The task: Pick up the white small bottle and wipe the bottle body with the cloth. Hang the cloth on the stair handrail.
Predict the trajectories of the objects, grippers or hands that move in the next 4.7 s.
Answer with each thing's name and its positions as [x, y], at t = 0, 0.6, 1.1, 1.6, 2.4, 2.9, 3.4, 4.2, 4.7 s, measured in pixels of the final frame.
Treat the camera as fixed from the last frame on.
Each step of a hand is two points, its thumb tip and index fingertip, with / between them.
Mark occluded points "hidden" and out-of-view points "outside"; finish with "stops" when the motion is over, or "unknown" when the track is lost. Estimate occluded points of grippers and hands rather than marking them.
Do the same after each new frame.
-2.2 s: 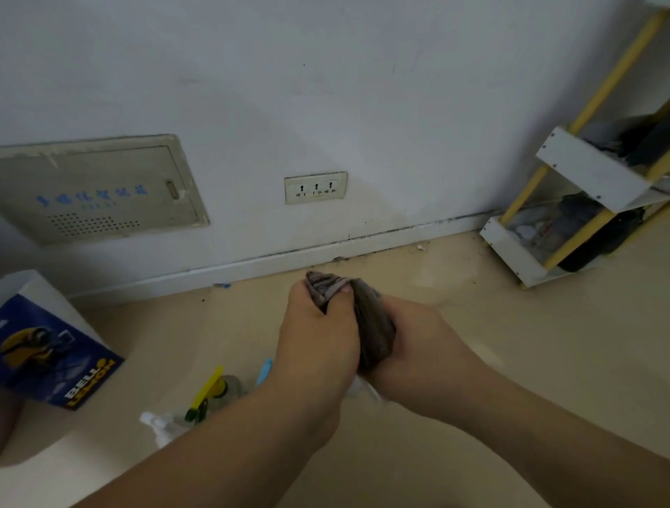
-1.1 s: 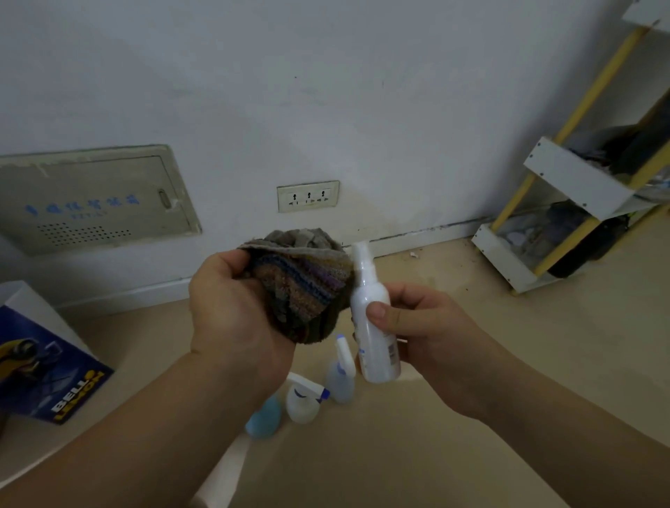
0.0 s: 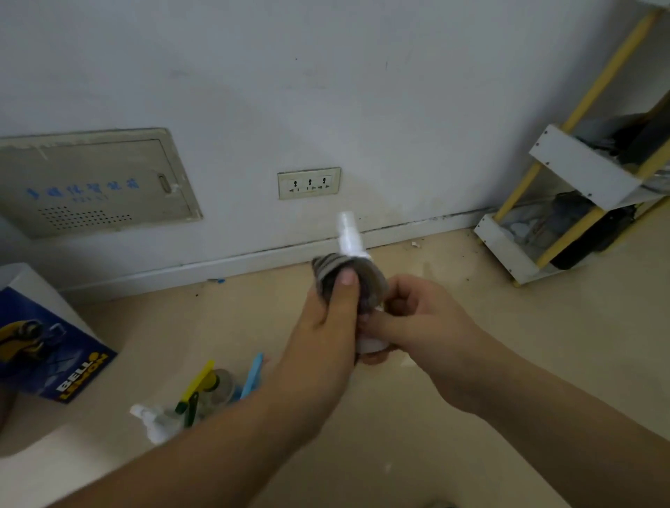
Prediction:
striped dark cloth: [348, 281] [346, 318] [355, 324] [389, 309] [358, 384] [390, 369] [390, 375] [425, 354] outside
small white bottle with label: [356, 257] [338, 255] [388, 280] [410, 272] [403, 312] [447, 308] [464, 327] hidden hidden
left hand: [350, 266]/[372, 273] [347, 271]/[360, 281] [384, 338]/[381, 296] [419, 323]/[405, 282] [348, 331]/[387, 339] [401, 312]/[413, 335] [401, 350]/[405, 369] [447, 332]/[438, 333] outside
right hand: [347, 320]/[361, 310] [353, 329]/[353, 317] [389, 266]/[371, 275] [411, 281]/[384, 277] [434, 263]/[410, 265] [490, 263]/[473, 264] [467, 306]/[468, 301] [440, 328]/[441, 334] outside

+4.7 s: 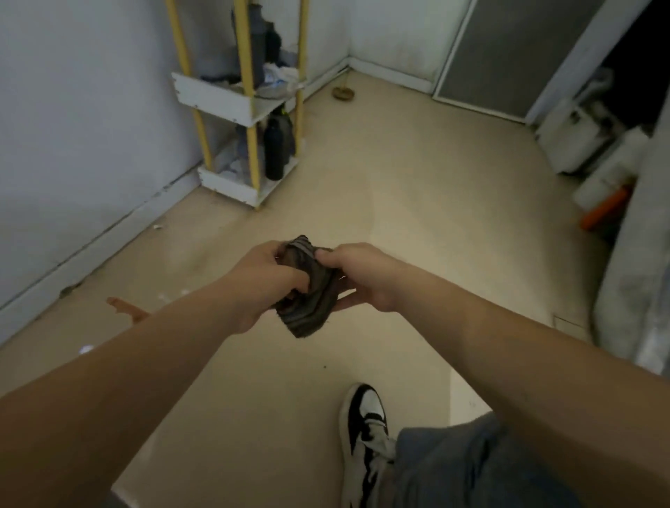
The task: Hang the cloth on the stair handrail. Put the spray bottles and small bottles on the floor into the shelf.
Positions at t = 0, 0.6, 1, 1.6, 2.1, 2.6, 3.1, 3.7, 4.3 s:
striped dark cloth: [308, 288] [507, 293] outside hidden outside hidden hidden hidden hidden
left hand: [305, 291]/[312, 267] [508, 263]/[500, 258] outside unknown
right hand: [317, 258]/[312, 269] [526, 239]/[510, 252] outside unknown

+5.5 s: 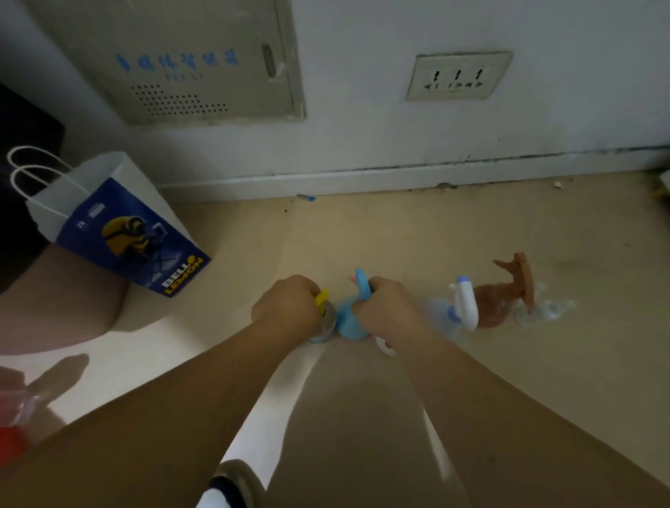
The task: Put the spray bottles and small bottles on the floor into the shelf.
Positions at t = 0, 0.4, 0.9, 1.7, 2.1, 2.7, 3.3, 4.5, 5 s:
blue spray bottle with pink trigger: [354, 316] [355, 269] hidden hidden hidden hidden hidden hidden hidden
right hand: [356, 301]/[358, 299] [373, 302]/[376, 290] unknown

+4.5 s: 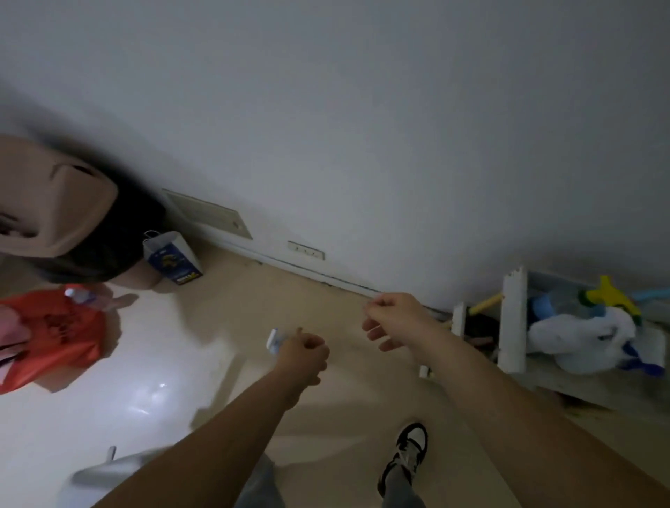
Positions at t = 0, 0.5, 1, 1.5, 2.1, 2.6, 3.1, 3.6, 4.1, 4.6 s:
small white bottle with label: hidden [280, 350] hidden hidden [311, 354] [343, 354] [457, 408] [655, 413] outside outside
small clear bottle with white cap: hidden [304, 348] [304, 348] hidden hidden hidden hidden [621, 418] hidden hidden
pale blue spray bottle with white trigger: [275, 341] [275, 341] [275, 341] [282, 332] hidden hidden hidden [547, 434] outside hidden
brown spray bottle: [299, 344] [299, 344] [299, 344] [300, 341] [304, 339] [334, 338] [458, 360] [622, 398] outside outside
left hand: [323, 353]/[325, 351] [246, 361]/[247, 362] [296, 346]/[284, 328] [298, 343]/[292, 333] [303, 341]/[297, 344] [329, 339]/[324, 340] [463, 370]/[450, 373] [634, 414]/[618, 408] outside outside
right hand: [366, 304]/[363, 312] [293, 337]/[288, 336] [300, 350]/[313, 336] [302, 344]/[304, 342] [318, 355]/[316, 349] [355, 357]/[348, 348] [486, 407]/[470, 382] outside outside outside

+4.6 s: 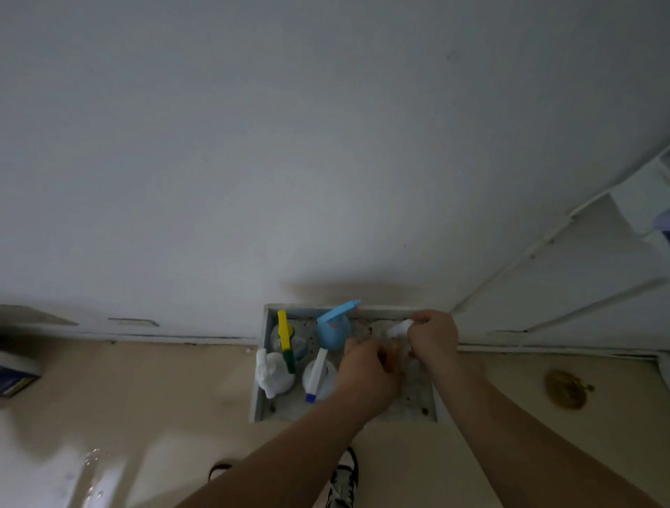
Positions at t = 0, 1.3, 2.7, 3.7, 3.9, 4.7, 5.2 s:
small white bottle with label: [399, 329] [420, 346] stops
all-white spray bottle: [273, 374] [273, 374] [273, 374] [273, 374] [273, 374] [273, 374] [284, 360]
clear spray bottle with yellow-green trigger: [287, 339] [287, 339] [292, 303] [281, 323] [283, 320] [270, 319] [259, 322]
blue spray bottle with pink trigger: [334, 328] [334, 328] [325, 323] [313, 326] stops
pale blue spray bottle with white trigger: hidden [364, 364] [289, 344] stops
brown spray bottle: [392, 361] [392, 350] [372, 331] stops
left hand: [393, 359]/[388, 367] [364, 373]/[369, 346] [289, 304]/[290, 290] [264, 310]/[280, 307] [268, 318]/[278, 305] [251, 309]/[258, 288] [277, 343]/[275, 349]
right hand: [398, 335]/[406, 323] [398, 355]/[394, 362] [348, 314]/[346, 321] [315, 316]/[315, 307] [316, 318]/[316, 310] [315, 317]/[323, 293] [302, 360]/[317, 355]

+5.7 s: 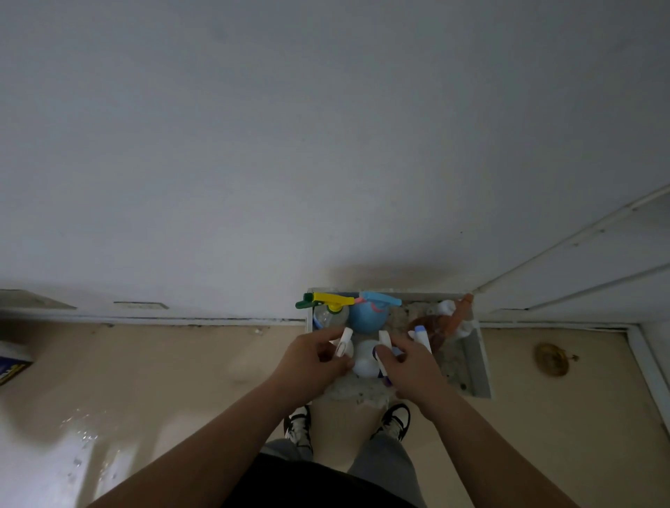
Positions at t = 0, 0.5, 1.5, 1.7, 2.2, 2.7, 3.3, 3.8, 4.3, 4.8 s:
all-white spray bottle: [343, 348] [340, 344] [337, 348] [335, 349] [338, 347] [339, 346] [340, 346] [328, 347] stops
white spray bottle with dark blue nozzle: [371, 358] [370, 352] [367, 355] [367, 357] [365, 349] [363, 353] [365, 353] [377, 352] [389, 350] [389, 350]
pale blue spray bottle with white trigger: [421, 338] [421, 338] [421, 338] [421, 338] [421, 338] [421, 338] [421, 338] [445, 361] [463, 344] [458, 344]
brown spray bottle: [440, 326] [440, 326] [440, 326] [440, 326] [440, 326] [440, 326] [440, 326] [450, 334] [458, 331] [435, 313]
left hand: [352, 361]/[353, 332] [338, 342]/[346, 327] [329, 348]/[325, 326] [331, 350]/[325, 315] [336, 337]/[341, 324] [337, 335]/[346, 324] [344, 341]/[348, 325] [419, 345]/[418, 347] [444, 348]/[437, 355] [447, 348]/[433, 350]
right hand: [379, 345]/[377, 343] [384, 342]/[379, 331] [368, 329]/[379, 321] [386, 345]/[369, 313] [378, 349]/[383, 342] [361, 341]/[356, 334] [362, 346]/[360, 333] [459, 328]/[452, 325] [451, 310]/[461, 311] [440, 303]/[428, 295]

